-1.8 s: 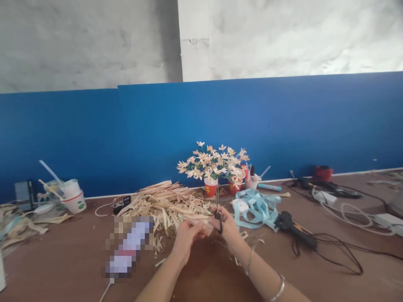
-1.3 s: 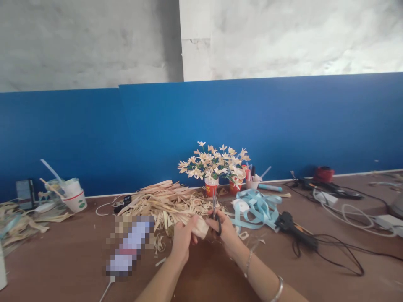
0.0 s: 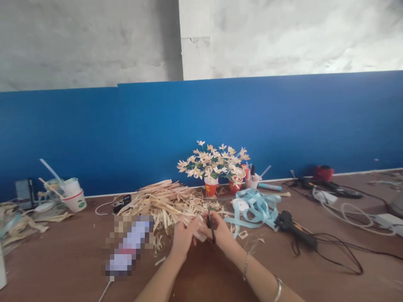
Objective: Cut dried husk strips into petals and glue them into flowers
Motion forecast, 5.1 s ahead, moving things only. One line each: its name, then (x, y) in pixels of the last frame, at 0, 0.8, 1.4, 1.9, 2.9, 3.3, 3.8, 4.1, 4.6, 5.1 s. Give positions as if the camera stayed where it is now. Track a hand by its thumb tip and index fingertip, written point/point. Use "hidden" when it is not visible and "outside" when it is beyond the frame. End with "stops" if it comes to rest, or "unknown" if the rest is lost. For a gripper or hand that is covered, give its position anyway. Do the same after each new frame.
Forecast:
black-handled scissors: (210, 222) (204, 238) (206, 236) (209, 235) (210, 235) (210, 236) (211, 236) stops
pale dried husk strip: (196, 226) (184, 219) (185, 217) (185, 219) (184, 220) stops
left hand: (199, 217)/(198, 231) (182, 211)/(182, 226) (183, 210)/(184, 224) (183, 207)/(183, 220) (184, 208)/(184, 220) (186, 208)/(184, 217) (188, 209)/(186, 219) (189, 210)/(185, 222) (186, 209)/(182, 222) (185, 208)/(181, 221)
right hand: (198, 231)/(204, 219) (195, 244)/(198, 238) (194, 240)/(198, 240) (199, 239)/(202, 243) (201, 240)/(205, 245) (202, 244)/(206, 246) (205, 244)/(208, 248) (207, 246)/(210, 248) stops

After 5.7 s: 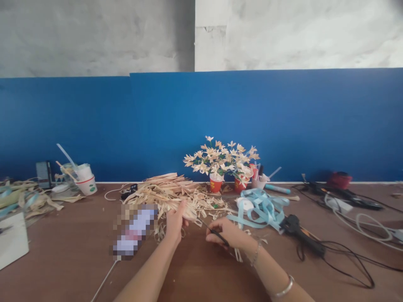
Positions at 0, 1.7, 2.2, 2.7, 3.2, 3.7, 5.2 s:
left hand: (187, 201)/(187, 216) (182, 200)/(183, 213) (193, 213)/(191, 225) (189, 204)/(185, 219) (186, 200)/(192, 205) (185, 201)/(184, 216) (188, 202)/(190, 212)
right hand: (206, 238)/(210, 241) (211, 242)/(213, 242) (207, 228)/(214, 236) (211, 236)/(218, 244) (205, 232)/(208, 239) (209, 232)/(212, 240) (202, 231)/(204, 235)

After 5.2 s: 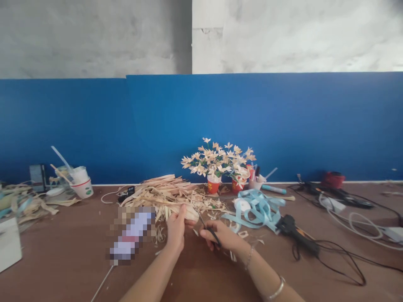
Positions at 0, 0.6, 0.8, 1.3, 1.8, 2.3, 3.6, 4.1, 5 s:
black-handled scissors: (207, 229) (208, 227) (208, 228) (209, 228) (211, 231) (212, 234) (212, 234) (215, 234) (212, 232)
pale dried husk strip: (188, 212) (187, 211) (187, 212) (187, 211) (185, 212) (181, 206) (183, 209) stops
right hand: (200, 233)/(202, 236) (200, 231)/(206, 237) (201, 231)/(205, 237) (202, 233)/(206, 238) (204, 239)/(211, 242) (206, 243)/(214, 247) (205, 244)/(211, 245) (206, 242)/(213, 242) (203, 237)/(209, 237)

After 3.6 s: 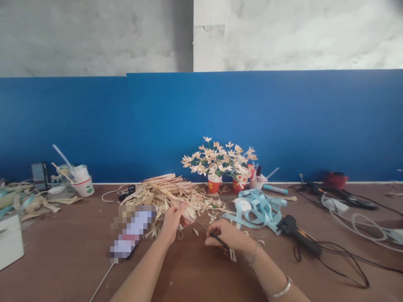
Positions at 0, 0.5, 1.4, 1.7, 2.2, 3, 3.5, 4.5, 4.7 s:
right hand: (205, 243)/(211, 244) (206, 241)/(213, 242) (203, 236)/(209, 237) (203, 237)/(209, 238) (207, 239)/(211, 241) (206, 237)/(209, 239) (202, 236)/(206, 239) stops

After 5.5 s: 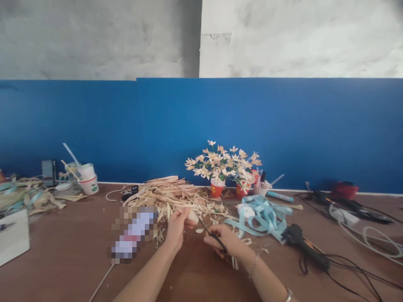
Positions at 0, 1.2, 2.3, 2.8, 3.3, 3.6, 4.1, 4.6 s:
black-handled scissors: (211, 234) (213, 238) stops
right hand: (203, 239)/(209, 244) (207, 244)/(213, 249) (207, 250)/(212, 251) (207, 250)/(213, 251) (207, 249)/(213, 250) (206, 248)/(212, 249) (206, 246)/(212, 247) (207, 245)/(212, 248)

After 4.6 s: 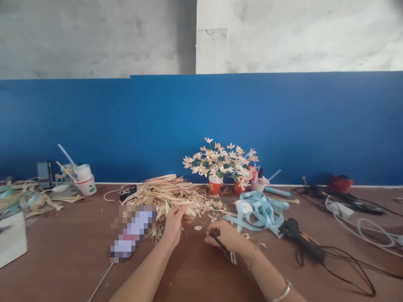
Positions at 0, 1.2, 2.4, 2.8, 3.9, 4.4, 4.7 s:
left hand: (188, 204)/(186, 209) (188, 205)/(187, 210) (190, 208)/(187, 213) (184, 204)/(183, 212) (194, 210)/(191, 219) (195, 212)/(193, 216) (191, 210)/(190, 213)
right hand: (206, 241)/(211, 244) (206, 239)/(210, 242) (205, 238)/(209, 241) (212, 241)/(214, 245) (212, 244)/(214, 248) stops

